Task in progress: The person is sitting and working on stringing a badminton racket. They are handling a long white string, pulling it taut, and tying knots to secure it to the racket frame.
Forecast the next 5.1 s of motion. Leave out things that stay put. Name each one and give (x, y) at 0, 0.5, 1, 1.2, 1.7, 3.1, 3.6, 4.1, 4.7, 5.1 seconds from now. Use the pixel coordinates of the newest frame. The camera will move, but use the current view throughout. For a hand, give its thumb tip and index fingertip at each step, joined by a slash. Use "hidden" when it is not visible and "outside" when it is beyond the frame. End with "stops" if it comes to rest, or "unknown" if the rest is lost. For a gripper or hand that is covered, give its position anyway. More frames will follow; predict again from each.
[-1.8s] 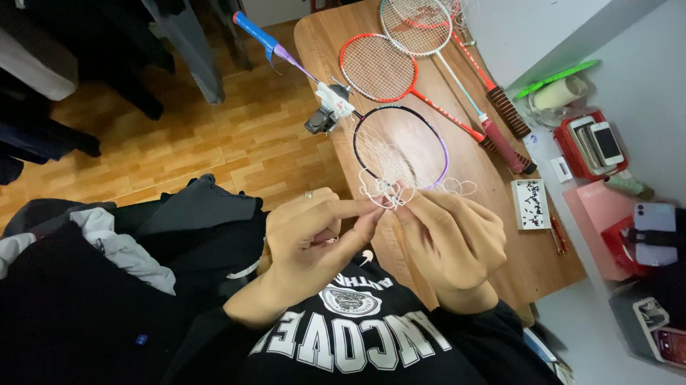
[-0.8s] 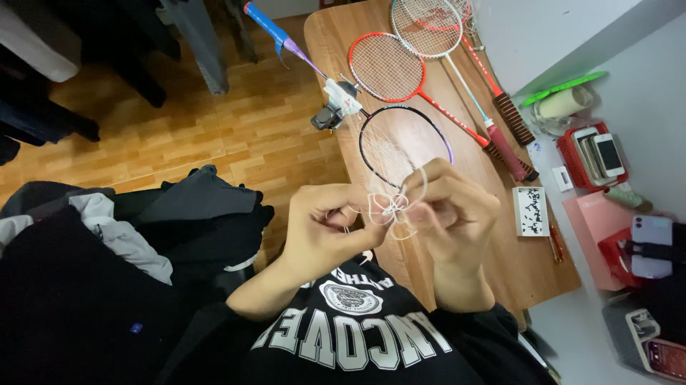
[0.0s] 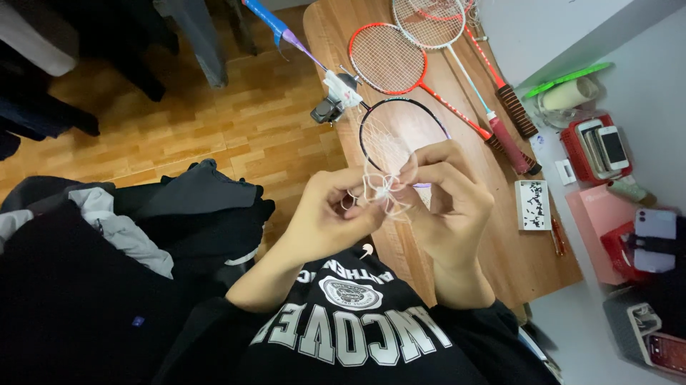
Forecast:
long white racket string: (384, 191) (434, 188) (428, 165) (436, 158) (406, 164) (354, 142) (333, 129) (311, 133) (327, 160) (333, 169)
left hand: (387, 210)/(392, 189) (369, 185)/(367, 187) (382, 195)/(400, 186) (384, 199)/(389, 193) (343, 169)/(346, 161) (240, 118)/(246, 120) (203, 110)/(203, 108) (252, 112)/(250, 111) (308, 125)/(315, 119) (321, 135)/(327, 131)
right hand: (388, 181)/(397, 185) (472, 168)/(460, 178) (449, 154)/(448, 157) (462, 150)/(460, 146) (507, 162)/(491, 167) outside unknown

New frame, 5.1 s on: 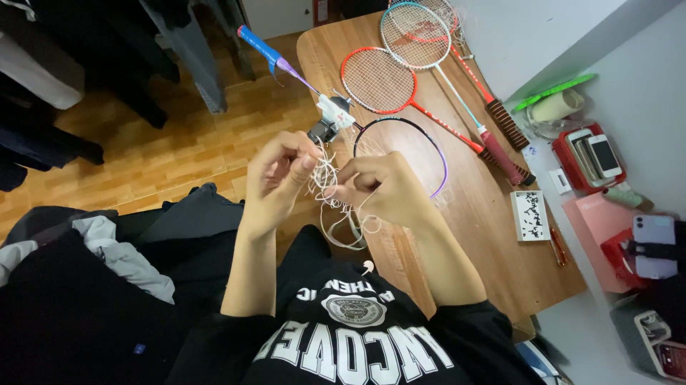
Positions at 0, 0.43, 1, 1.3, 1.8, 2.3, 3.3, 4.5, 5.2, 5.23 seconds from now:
long white racket string: (328, 186) (360, 153) (491, 159) (469, 162) (465, 161) (490, 166) (487, 181) (369, 176) (339, 194) (338, 197)
left hand: (316, 154)/(322, 151) (309, 157)/(308, 150) (329, 174)/(326, 171) (397, 200)/(397, 168) (405, 192)/(409, 180) (381, 198)/(379, 185) (353, 190)/(348, 178) (300, 170)/(293, 156) (346, 175)/(341, 164) (351, 177)/(346, 163)
right hand: (336, 190)/(337, 185) (454, 143)/(455, 149) (546, 121)/(528, 135) (507, 123)/(491, 138) (517, 119)/(503, 132) (583, 133)/(561, 141) (550, 146)/(545, 140) (647, 162)/(666, 157) (493, 177)/(486, 165) (472, 177)/(460, 167)

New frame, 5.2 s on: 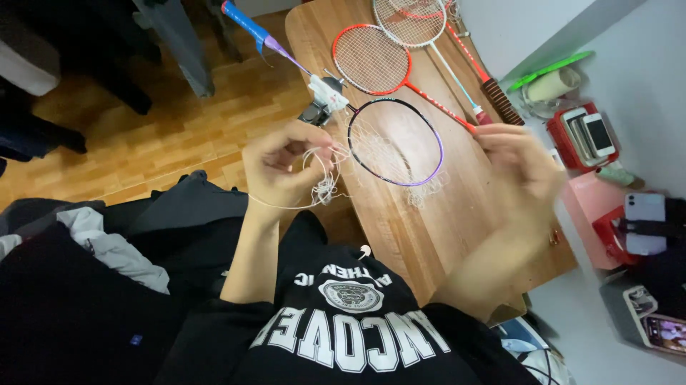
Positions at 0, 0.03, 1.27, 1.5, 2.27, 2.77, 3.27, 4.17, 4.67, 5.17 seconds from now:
long white racket string: (327, 176) (326, 179) (349, 196) (349, 198) (361, 196) (342, 158) (306, 180) (324, 198) (319, 220) (323, 212)
left hand: (334, 156)/(328, 144) (339, 158)/(333, 144) (350, 193)/(346, 182) (350, 192)/(344, 181) (350, 195)/(340, 184) (305, 171)/(297, 157) (266, 150)/(255, 140) (326, 172)/(328, 168) (324, 159)/(323, 156) (296, 159)/(301, 171)
right hand: (487, 153)/(479, 140) (464, 153)/(453, 143) (387, 163)/(385, 165) (365, 194)/(381, 179) (447, 173)/(442, 173) (647, 170)/(641, 128) (673, 247)/(649, 254) (318, 192)/(329, 160) (308, 218)/(314, 215) (338, 207)/(343, 215)

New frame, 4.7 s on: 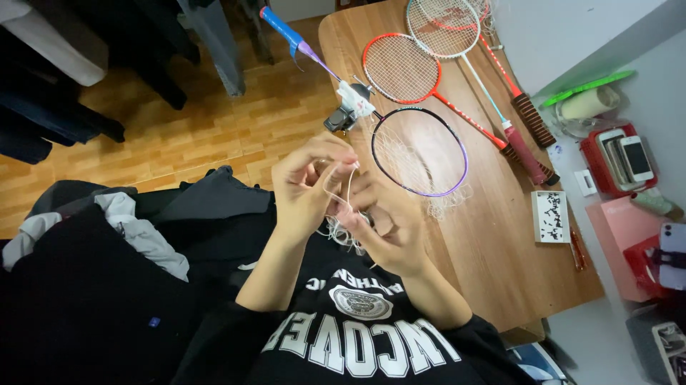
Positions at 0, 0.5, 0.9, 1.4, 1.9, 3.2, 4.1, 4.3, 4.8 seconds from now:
long white racket string: (345, 222) (350, 215) (358, 223) (358, 212) (374, 218) (391, 200) (403, 192) (396, 198) (399, 197)
left hand: (355, 163)/(355, 159) (330, 160)/(332, 172) (332, 165)/(331, 178) (362, 181)/(362, 180) (379, 210)/(378, 201) (405, 179)/(409, 181) (418, 175)/(417, 182) (392, 166)/(417, 169) (416, 194)/(417, 191)
right hand: (336, 219)/(341, 217) (366, 211)/(370, 219) (378, 204)/(377, 217) (356, 202)/(360, 197) (369, 218)/(389, 202) (401, 181)/(410, 183) (410, 179)/(419, 181) (420, 181)/(431, 182) (414, 193)/(422, 195)

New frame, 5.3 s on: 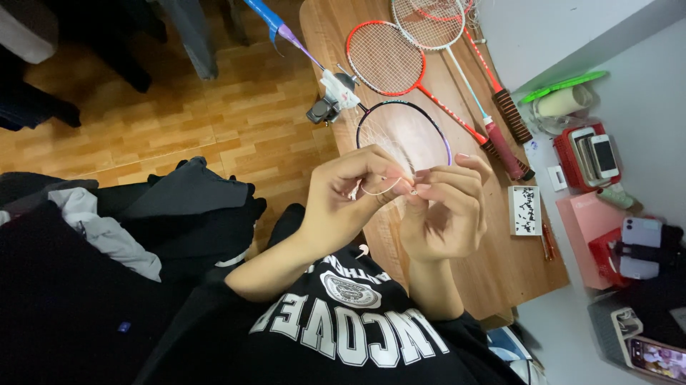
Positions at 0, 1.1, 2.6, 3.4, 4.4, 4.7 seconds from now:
long white racket string: (391, 186) (406, 201) (406, 191) (387, 196) (359, 191) (379, 179)
left hand: (413, 182)/(412, 183) (403, 181)/(405, 180) (409, 185)/(403, 183) (390, 194)/(385, 190) (394, 195)/(390, 160) (383, 176)/(376, 170)
right hand: (403, 186)/(417, 186) (413, 181)/(418, 187) (394, 191)/(406, 183) (391, 190)/(402, 194) (396, 171)/(402, 176) (395, 172)/(405, 174)

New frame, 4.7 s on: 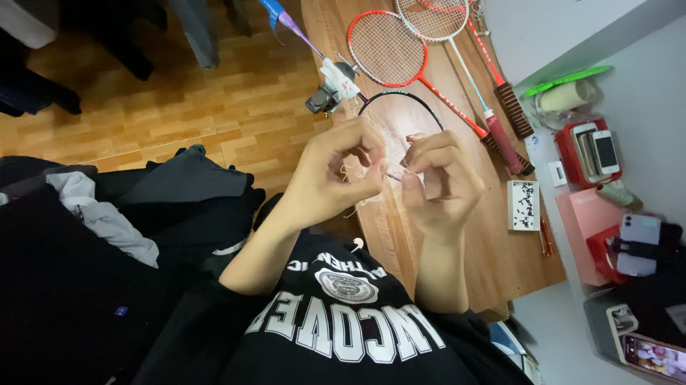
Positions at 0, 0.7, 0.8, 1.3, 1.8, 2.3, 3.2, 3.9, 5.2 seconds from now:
long white racket string: (384, 174) (378, 175) (378, 178) (381, 201) (370, 195) (382, 190) (392, 170) (382, 180) (407, 165)
left hand: (388, 171)/(381, 165) (368, 166)/(381, 142) (372, 174)/(382, 143) (350, 183)/(341, 188) (354, 108)/(350, 81) (348, 119)/(323, 171) (282, 72)/(316, 82) (271, 140)/(243, 169) (417, 158)/(414, 152)
right hand: (401, 167)/(410, 170) (403, 167)/(406, 167) (410, 171)/(409, 170) (406, 177)/(406, 177) (406, 171)/(411, 170) (430, 158)/(432, 160) (451, 158)/(455, 159) (458, 176)/(456, 175) (430, 157)/(429, 160)

